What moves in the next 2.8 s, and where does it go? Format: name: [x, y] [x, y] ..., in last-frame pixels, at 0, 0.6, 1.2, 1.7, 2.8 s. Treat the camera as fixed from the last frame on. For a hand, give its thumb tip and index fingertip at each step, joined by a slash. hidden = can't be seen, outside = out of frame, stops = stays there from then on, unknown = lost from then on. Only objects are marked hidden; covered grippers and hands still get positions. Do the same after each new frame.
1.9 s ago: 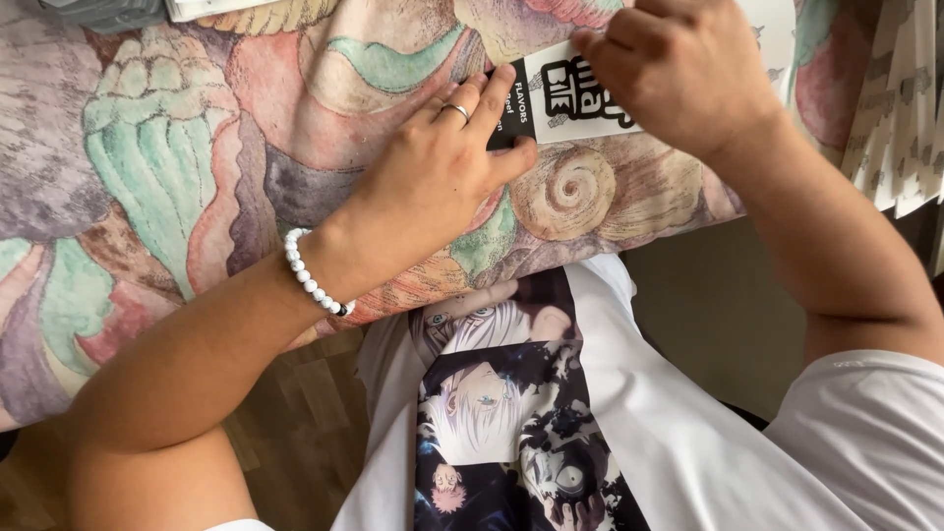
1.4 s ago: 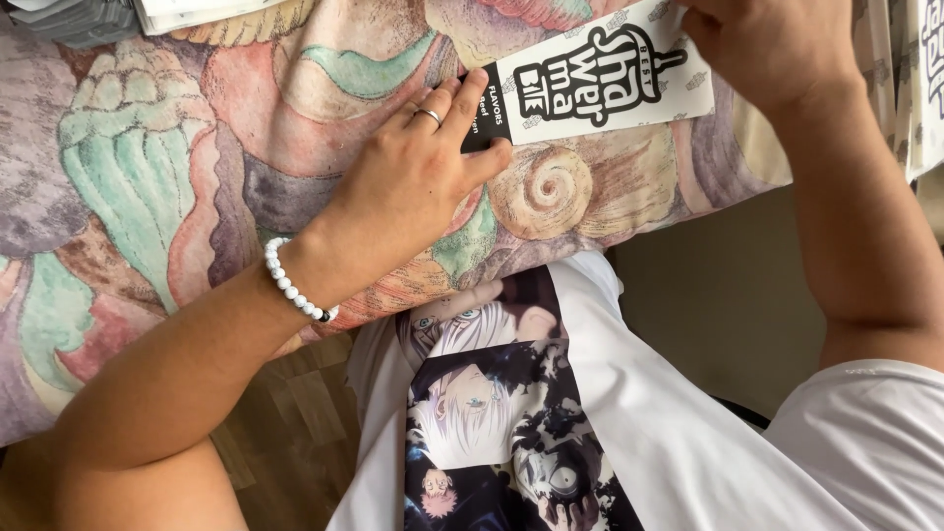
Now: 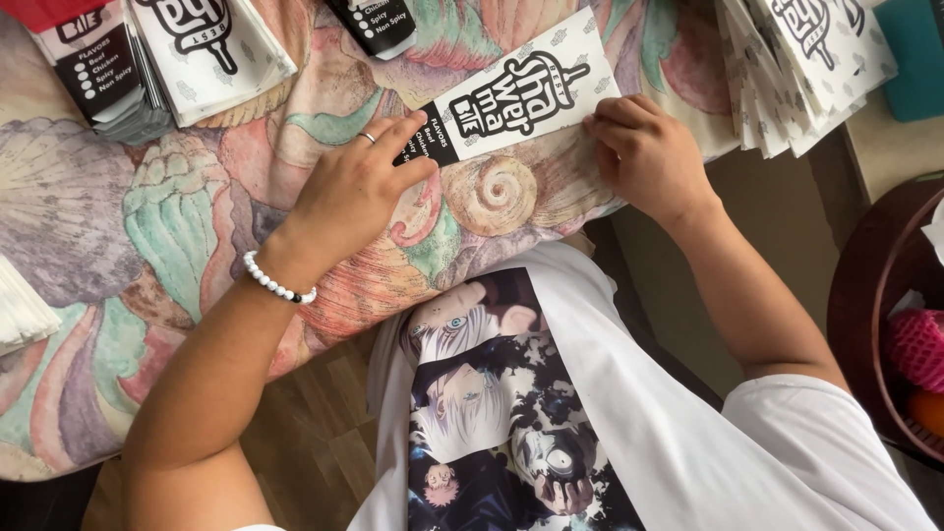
folded black-and-white shawarma wrapper: [504, 100] [496, 110] [504, 102] [510, 95] [557, 124]
left hand: [387, 167]/[429, 164] [400, 171]/[428, 167] [382, 178]/[457, 154] [392, 171]/[434, 148] [491, 125]/[507, 128]
right hand: [600, 132]/[584, 128] [530, 81]/[487, 65] [533, 163]/[507, 141] [610, 119]/[594, 121] [568, 125]/[578, 122]

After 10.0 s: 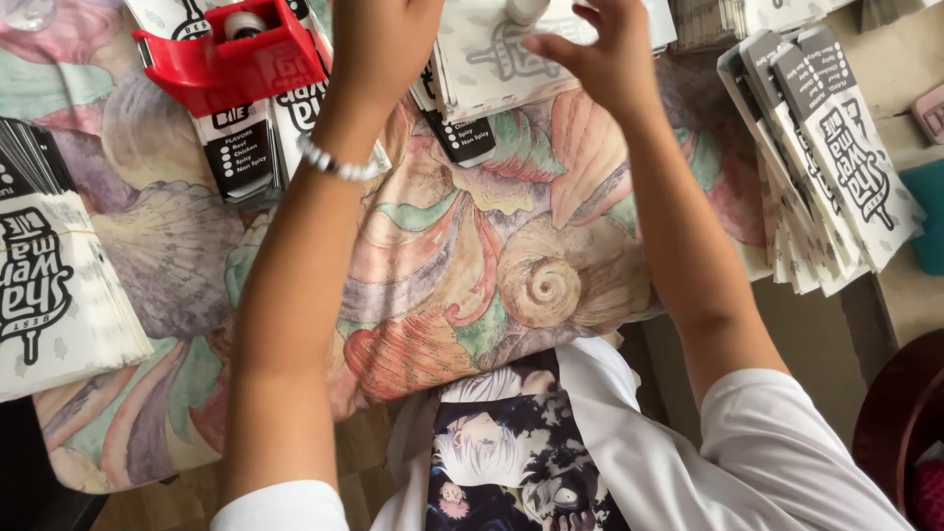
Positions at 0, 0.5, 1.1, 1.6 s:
unfolded printed shawarma wrapper sheet: [531, 47] [549, 135] [538, 165] [539, 168]
left hand: outside/[420, 39] [433, 190]/[448, 178] [449, 197]/[452, 170] [452, 201]/[457, 171]

